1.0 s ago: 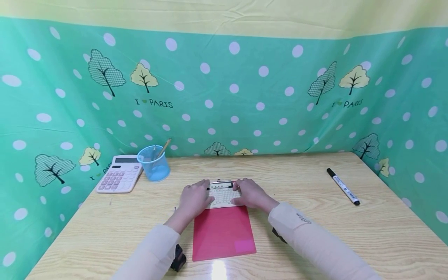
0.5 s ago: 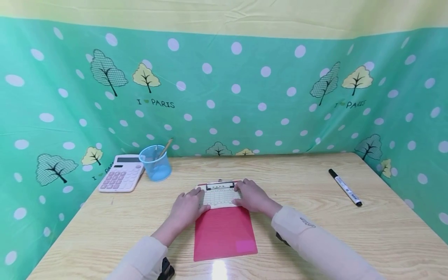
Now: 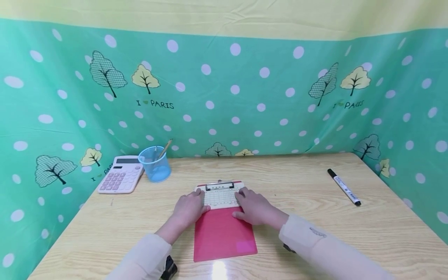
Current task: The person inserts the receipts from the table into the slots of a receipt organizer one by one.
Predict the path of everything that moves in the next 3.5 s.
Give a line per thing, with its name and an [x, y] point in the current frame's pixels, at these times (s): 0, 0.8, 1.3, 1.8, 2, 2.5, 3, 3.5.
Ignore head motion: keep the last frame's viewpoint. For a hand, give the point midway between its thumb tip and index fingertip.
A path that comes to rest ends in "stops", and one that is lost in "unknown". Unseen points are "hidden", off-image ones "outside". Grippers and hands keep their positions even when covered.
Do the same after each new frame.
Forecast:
red clipboard with receipts: [224, 220] [239, 216] [248, 209] [253, 203] stops
left hand: [203, 203] [218, 198] [229, 193] [233, 188] [233, 187] [233, 185] [233, 182] [224, 180]
right hand: [232, 207] [248, 208] [257, 202] [261, 196] unknown

